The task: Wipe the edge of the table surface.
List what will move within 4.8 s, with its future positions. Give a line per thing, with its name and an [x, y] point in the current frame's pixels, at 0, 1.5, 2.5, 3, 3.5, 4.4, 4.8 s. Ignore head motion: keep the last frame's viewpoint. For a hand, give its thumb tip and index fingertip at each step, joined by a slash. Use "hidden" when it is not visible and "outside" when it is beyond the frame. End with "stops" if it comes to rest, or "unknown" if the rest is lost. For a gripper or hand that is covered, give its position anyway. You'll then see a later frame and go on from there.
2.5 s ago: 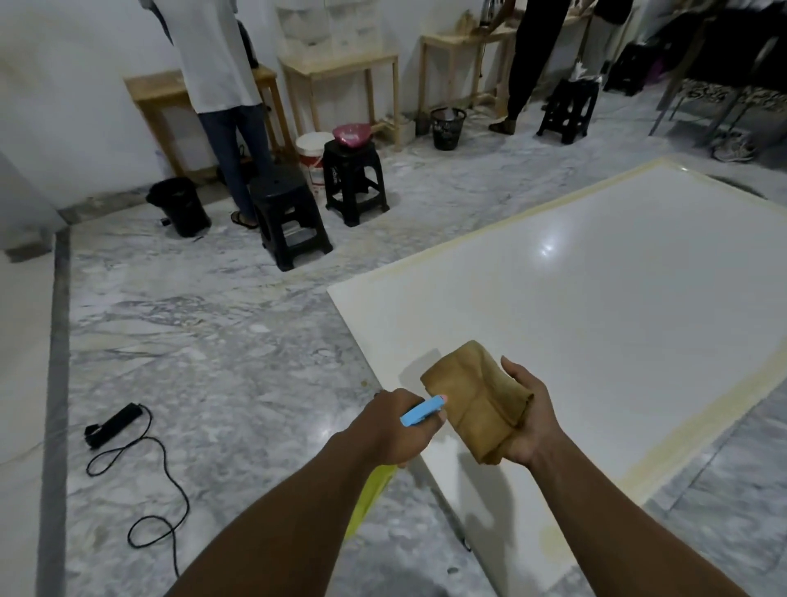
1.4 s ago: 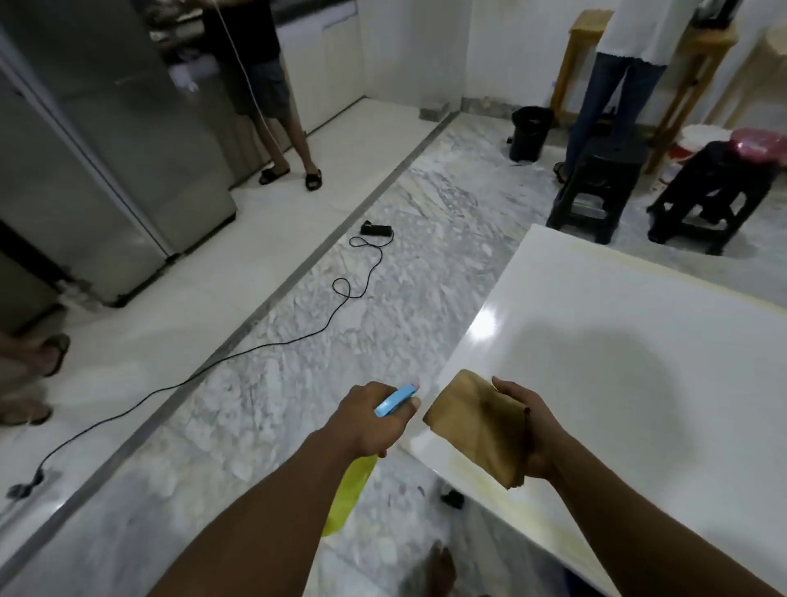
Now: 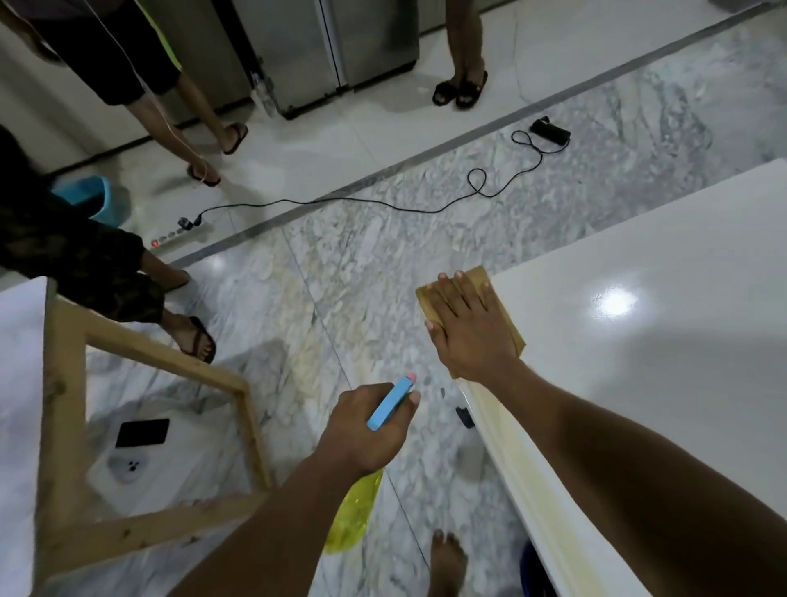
yellow spray bottle with blue nozzle: [365, 478] outside hidden hidden hidden hidden hidden
folded tan cloth: [469, 315] outside outside outside hidden hidden hidden
left hand: [414, 388]/[391, 422] outside unknown
right hand: [434, 323]/[437, 292] outside outside outside unknown

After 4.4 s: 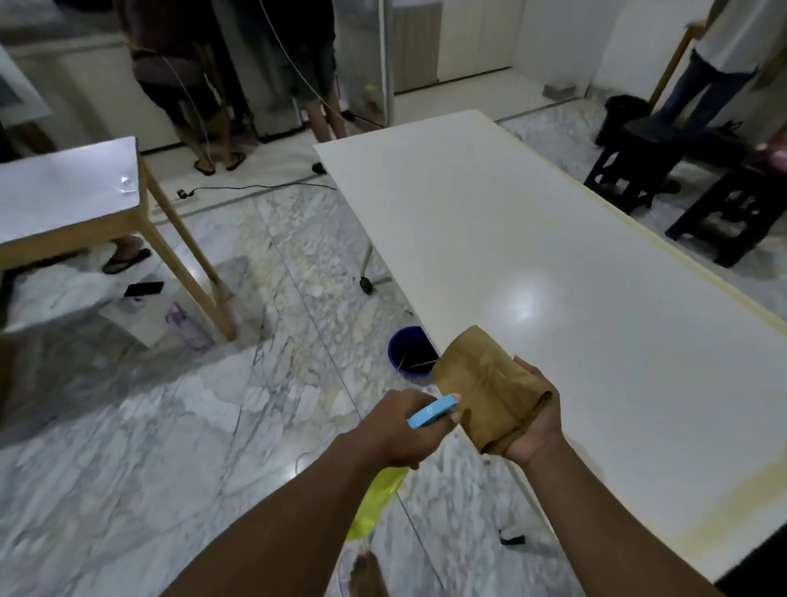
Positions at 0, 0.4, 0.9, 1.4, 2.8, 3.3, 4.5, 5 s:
yellow spray bottle with blue nozzle: [390, 473] [315, 325] [286, 212] [263, 185] [294, 277] [305, 345] [548, 555] [647, 465]
folded tan cloth: [489, 388] [398, 279] [362, 193] [322, 124] [370, 228] [415, 296] outside outside
left hand: [459, 412]/[432, 435] [370, 285]/[348, 304] [322, 179]/[310, 196] [288, 159]/[277, 176] [327, 246]/[313, 262] [348, 307]/[332, 325] [623, 500]/[618, 521] [762, 459]/[713, 464]
right hand: [516, 358]/[477, 366] [413, 251]/[385, 267] [367, 168]/[356, 187] [318, 117]/[320, 118] [362, 250]/[358, 221] [413, 320]/[404, 293] outside outside

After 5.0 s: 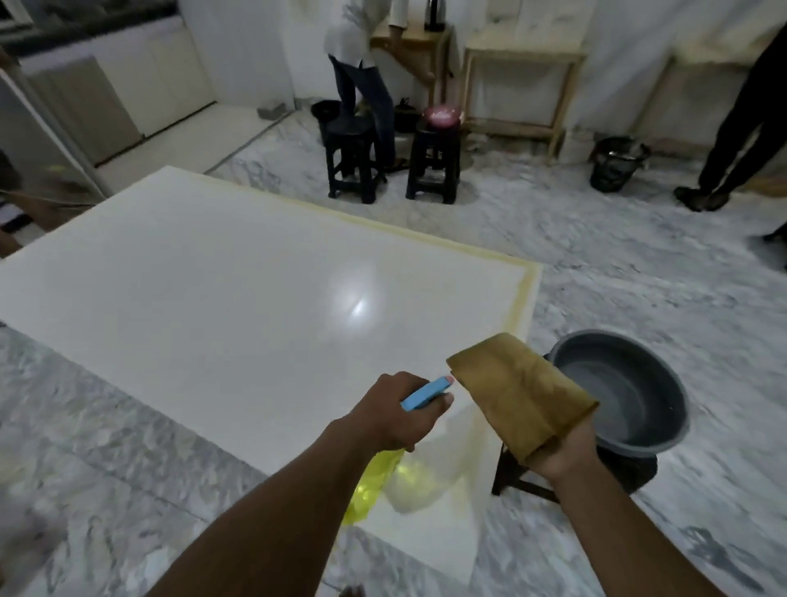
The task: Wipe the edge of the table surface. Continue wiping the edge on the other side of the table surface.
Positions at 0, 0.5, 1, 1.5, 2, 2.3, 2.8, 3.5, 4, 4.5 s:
yellow spray bottle with blue nozzle: [386, 455] [370, 361] [378, 359] [424, 336] [455, 315] [452, 321] [431, 373] [286, 580] outside outside
folded tan cloth: [520, 394] [481, 325] [486, 338] [531, 301] [520, 268] [525, 272] [510, 339] [424, 535] outside [445, 585]
left hand: [446, 393]/[425, 418] [447, 328]/[413, 341] [449, 328]/[418, 343] [477, 296]/[463, 312] [497, 280]/[476, 294] [492, 289]/[472, 305] [483, 334]/[460, 350] [364, 526]/[343, 540] [346, 574]/[319, 594] [365, 541]/[340, 561]
right hand: [551, 386]/[522, 379] [524, 299]/[475, 304] [543, 303]/[481, 312] [531, 271]/[524, 287] [504, 255]/[524, 251] [504, 265]/[516, 256] [484, 337]/[502, 321] [389, 544]/[418, 501] outside [496, 587]/[456, 550]

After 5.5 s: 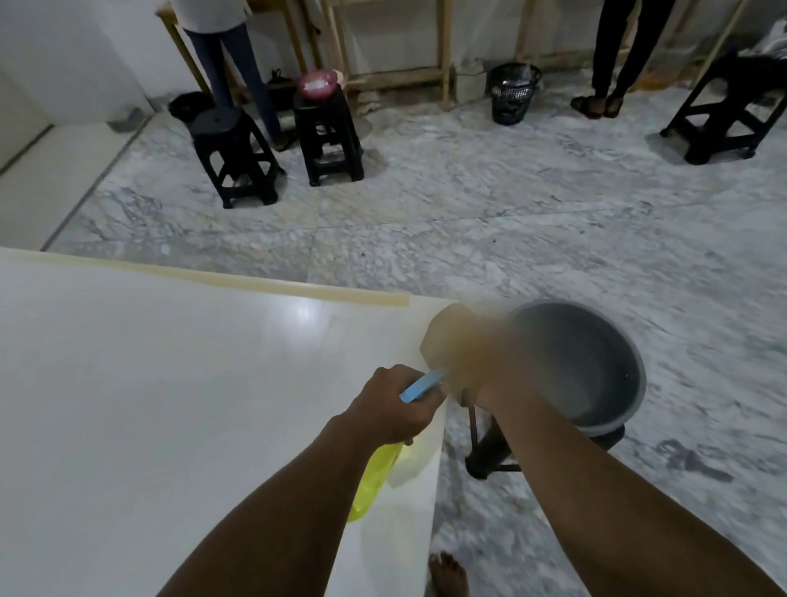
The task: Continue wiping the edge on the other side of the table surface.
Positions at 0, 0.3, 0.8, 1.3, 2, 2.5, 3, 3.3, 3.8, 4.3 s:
yellow spray bottle with blue nozzle: [386, 448] [395, 433] [412, 403] [414, 401] [389, 371] [369, 396] outside outside outside outside
folded tan cloth: [459, 346] [454, 334] [460, 322] [463, 318] [443, 273] [438, 300] [430, 502] outside outside outside
left hand: [441, 385]/[422, 406] [444, 373]/[423, 395] [458, 346]/[439, 368] [461, 344]/[442, 364] [424, 307]/[417, 321] [405, 331]/[399, 344] [354, 543]/[349, 550] outside outside outside
right hand: [485, 319]/[450, 325] [474, 308]/[445, 317] [477, 297]/[452, 307] [480, 293]/[454, 305] [446, 255]/[453, 245] [436, 304]/[445, 279] [428, 508]/[443, 468] outside outside outside

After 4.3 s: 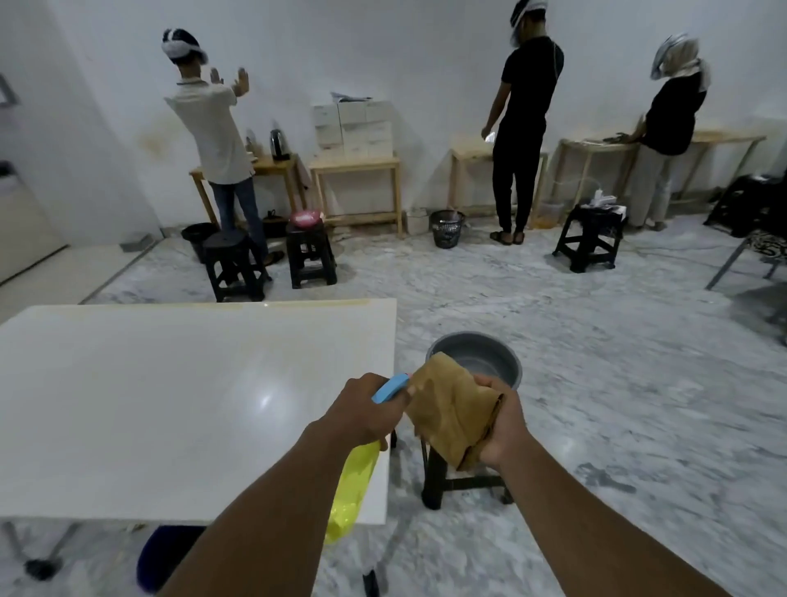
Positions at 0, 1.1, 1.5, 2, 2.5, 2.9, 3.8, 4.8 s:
yellow spray bottle with blue nozzle: [362, 459] [501, 269] [526, 239] [485, 223] [423, 209] [381, 199] [240, 218] [93, 263]
folded tan cloth: [450, 407] [572, 238] [584, 212] [518, 187] [438, 176] [376, 171] [221, 197] [80, 262]
left hand: [413, 386]/[397, 409] [529, 233]/[518, 248] [542, 208]/[534, 220] [489, 195]/[483, 210] [418, 186]/[416, 198] [369, 175]/[368, 190] [226, 201]/[231, 207] [65, 245]/[60, 252]
right hand: [471, 376]/[444, 388] [585, 220]/[570, 227] [593, 193]/[581, 202] [520, 172]/[517, 180] [435, 165]/[434, 170] [370, 159]/[370, 165] [212, 185]/[214, 196] [64, 254]/[70, 263]

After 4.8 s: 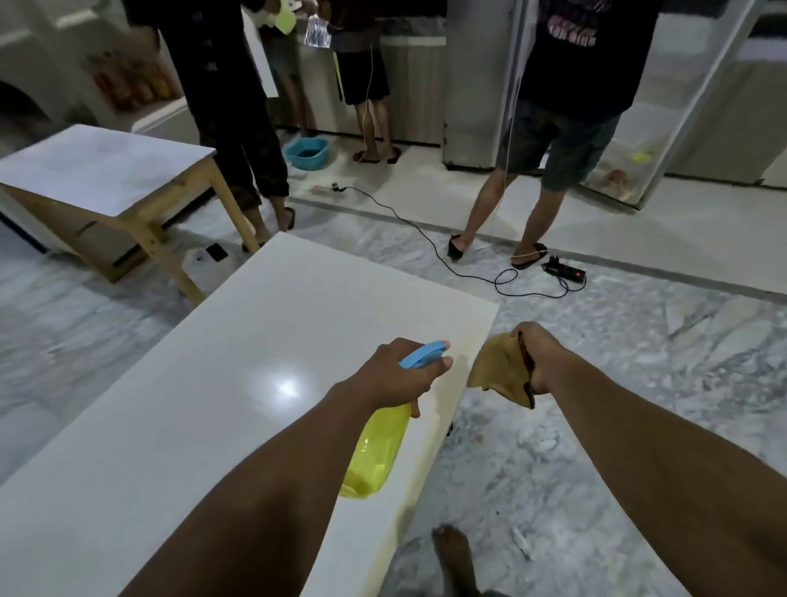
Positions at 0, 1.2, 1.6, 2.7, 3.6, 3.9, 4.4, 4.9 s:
yellow spray bottle with blue nozzle: [386, 425] [358, 433] outside outside hidden hidden hidden outside
folded tan cloth: [504, 367] [455, 360] [398, 490] outside outside hidden hidden outside
left hand: [449, 356]/[453, 346] [403, 377]/[409, 369] [315, 550]/[324, 539] outside unknown
right hand: [511, 337]/[501, 351] [434, 362]/[454, 338] [374, 493]/[400, 457] outside unknown

